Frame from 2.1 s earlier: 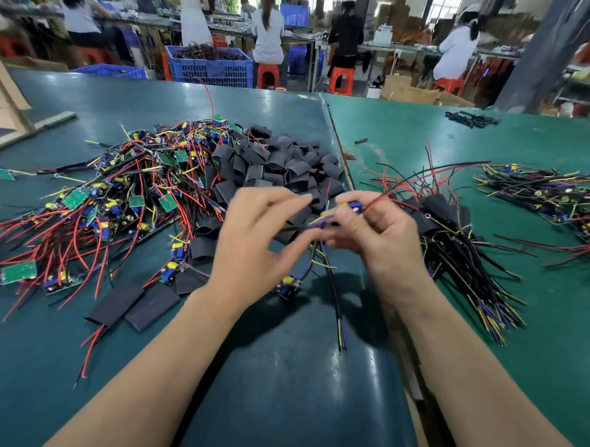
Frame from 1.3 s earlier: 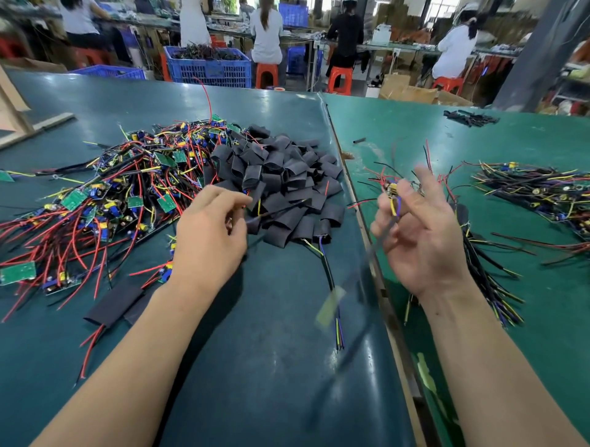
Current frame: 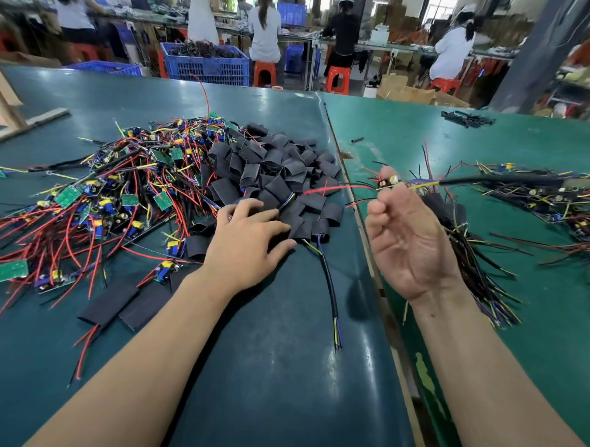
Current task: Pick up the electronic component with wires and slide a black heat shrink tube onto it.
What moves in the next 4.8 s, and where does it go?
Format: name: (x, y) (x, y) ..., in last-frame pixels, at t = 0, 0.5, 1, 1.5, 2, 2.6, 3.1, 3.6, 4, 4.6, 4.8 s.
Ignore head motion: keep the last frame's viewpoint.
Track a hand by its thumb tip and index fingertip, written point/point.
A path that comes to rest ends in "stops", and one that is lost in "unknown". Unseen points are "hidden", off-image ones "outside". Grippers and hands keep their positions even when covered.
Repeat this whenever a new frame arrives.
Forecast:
small circuit board with wires: (387, 182) (387, 200) (402, 194) (405, 200) (403, 207) (403, 195) (398, 204) (344, 217) (338, 218) (331, 215) (328, 214)
black heat shrink tube: (291, 218) (296, 225) (278, 209) (273, 205) (273, 207) (290, 232) (298, 237) (308, 230) (308, 229) stops
left hand: (297, 242)/(290, 226) (292, 237)/(289, 214) (275, 221)/(273, 196) (273, 219)/(267, 191) (272, 224)/(269, 195) (280, 247)/(293, 216) (288, 252)/(300, 220) (304, 246)/(309, 211) (300, 244)/(311, 213) stops
right hand: (395, 186)/(379, 172) (404, 176)/(370, 193) (384, 194)/(374, 196) (379, 205)/(371, 207) (376, 211)/(370, 218) (385, 197)/(377, 202) (395, 191)/(387, 193) (327, 225)/(331, 204) (345, 205)/(331, 208) (345, 213)/(331, 204) (340, 214)/(336, 205)

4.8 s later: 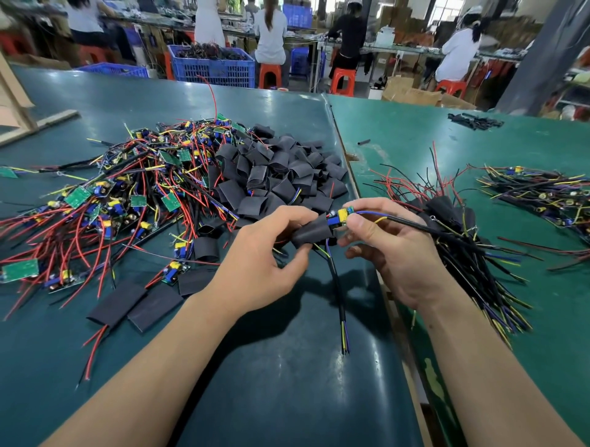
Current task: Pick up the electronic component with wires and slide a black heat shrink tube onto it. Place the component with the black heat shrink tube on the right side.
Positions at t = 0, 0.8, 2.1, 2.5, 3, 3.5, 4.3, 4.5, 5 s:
small circuit board with wires: (337, 218) (332, 222) (422, 178) (431, 193) (441, 210) stops
black heat shrink tube: (312, 230) (314, 227) (420, 177) (429, 191) (441, 210) stops
left hand: (305, 243)/(316, 216) (307, 241)/(313, 212) (295, 220)/(296, 194) (290, 223)/(290, 202) (217, 229)/(212, 219) (196, 216)/(188, 213) (203, 195)/(206, 185) (277, 225)/(286, 217) (260, 248)/(273, 233)
right hand: (349, 217)/(345, 208) (348, 218)/(347, 216) (427, 174)/(403, 194) (446, 200)/(426, 202) (377, 202)/(365, 214) (375, 205)/(364, 216) (361, 210)/(354, 222) (357, 213)/(351, 224) (351, 218)/(346, 229)

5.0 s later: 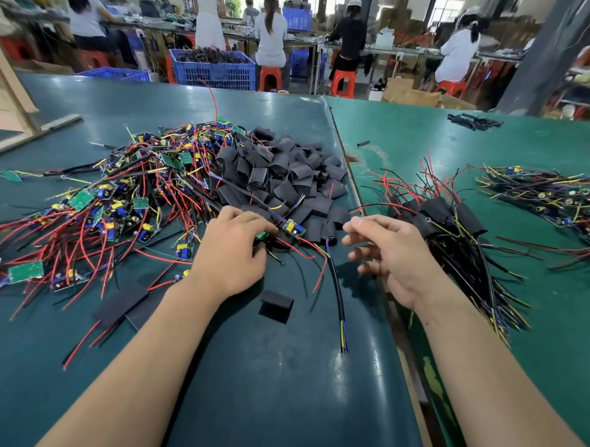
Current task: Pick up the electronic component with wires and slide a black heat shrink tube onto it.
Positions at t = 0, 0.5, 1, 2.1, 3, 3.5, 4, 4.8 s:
small circuit board with wires: (262, 236) (305, 222) (343, 227) (355, 212) (381, 196) (370, 210) (330, 225) (376, 195)
left hand: (260, 248)/(273, 234) (307, 223)/(309, 208) (322, 247)/(325, 233) (291, 244)/(288, 234) (255, 193)/(255, 193) (293, 215)/(301, 227) (314, 218)/(318, 223) (247, 188)/(261, 192)
right hand: (350, 219)/(344, 230) (324, 249)/(320, 215) (326, 244)/(333, 219) (362, 200)/(350, 214) (376, 196)/(387, 197) (373, 203)/(353, 199) (339, 230)/(322, 219) (374, 187)/(361, 194)

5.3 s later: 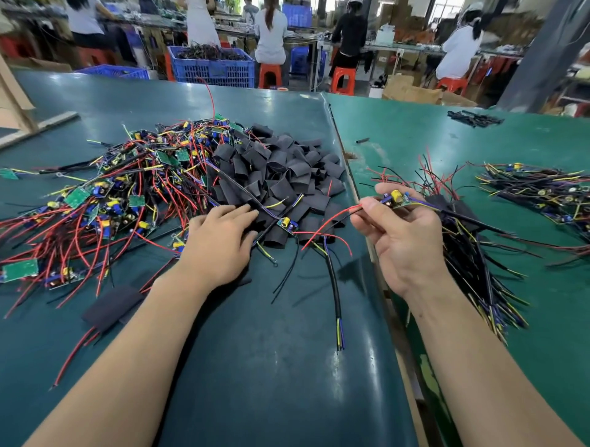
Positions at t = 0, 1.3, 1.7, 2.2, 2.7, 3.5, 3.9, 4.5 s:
small circuit board with wires: (395, 198) (414, 193) (405, 196) (391, 197) (340, 206) (327, 216) (333, 219) (315, 219)
black heat shrink tube: hidden (252, 219) (283, 227) (290, 229) (301, 228) (301, 224) stops
left hand: (252, 228)/(256, 207) (279, 221)/(272, 196) (298, 236)/(298, 207) (298, 242)/(294, 213) (306, 240)/(302, 213) (305, 236)/(303, 208) (305, 235)/(306, 213) (305, 229)/(302, 205)
right hand: (364, 201)/(377, 189) (379, 193)/(393, 179) (373, 198)/(388, 186) (358, 202)/(371, 192) (335, 213)/(341, 195) (328, 233)/(330, 212) (327, 237)/(332, 218) (327, 231)/(318, 214)

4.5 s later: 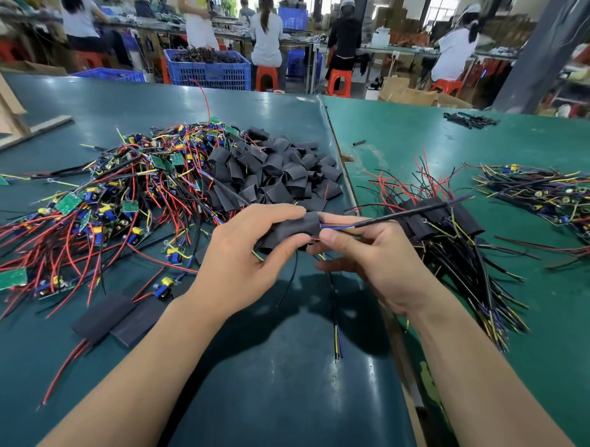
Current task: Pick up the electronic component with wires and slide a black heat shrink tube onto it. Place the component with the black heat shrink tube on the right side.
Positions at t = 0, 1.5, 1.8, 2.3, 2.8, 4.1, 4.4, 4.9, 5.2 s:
small circuit board with wires: (312, 224) (456, 203) stops
black heat shrink tube: (297, 228) (457, 202) stops
small circuit board with wires: hidden hidden hidden hidden hidden (328, 211) (341, 224) (415, 184) (373, 193)
left hand: (301, 234)/(298, 209) (271, 210)/(270, 198) (233, 205)/(229, 200) (200, 206)/(188, 219) (171, 210)/(172, 203) (294, 227)/(298, 214) (290, 227)/(292, 202) (263, 232)/(257, 227) (248, 230)/(243, 224)
right hand: (324, 236)/(315, 219) (440, 208)/(429, 204) (422, 199)/(406, 205) (382, 199)/(368, 215) (376, 201)/(364, 219) (363, 200)/(357, 197) (328, 212)/(322, 226) (397, 189)/(409, 161) (375, 196)/(362, 185)

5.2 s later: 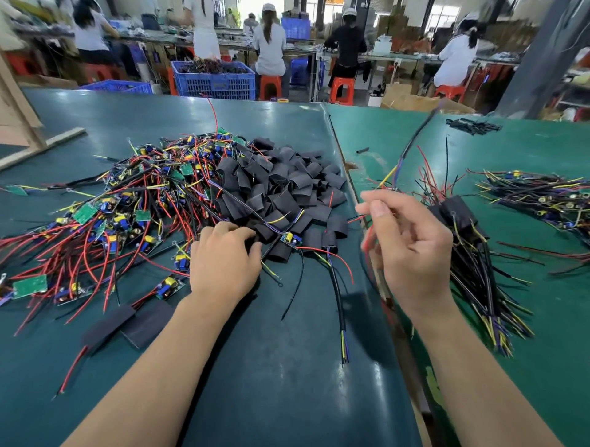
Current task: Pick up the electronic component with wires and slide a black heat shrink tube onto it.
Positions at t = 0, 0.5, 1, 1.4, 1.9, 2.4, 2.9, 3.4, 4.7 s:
small circuit board with wires: (376, 203) (371, 210) (375, 208) (409, 200) (418, 201) (417, 207) (417, 212) (414, 214) (408, 222)
black heat shrink tube: hidden hidden hidden hidden (261, 262) (270, 241) (291, 247) (296, 247) (291, 244)
left hand: (255, 238)/(251, 232) (248, 242)/(241, 223) (259, 242)/(249, 226) (239, 213)/(244, 208) (273, 267)/(283, 251) (285, 245)/(283, 220) (293, 256)/(304, 223) (300, 259)/(306, 230) (298, 255)/(297, 227)
right hand: (378, 206)/(366, 196) (364, 217)/(394, 159) (364, 221)/(364, 198) (391, 205)/(400, 186) (400, 203)/(407, 186) (389, 206)/(406, 188) (390, 207)/(402, 192) (381, 211)/(394, 195) (371, 214)/(388, 208)

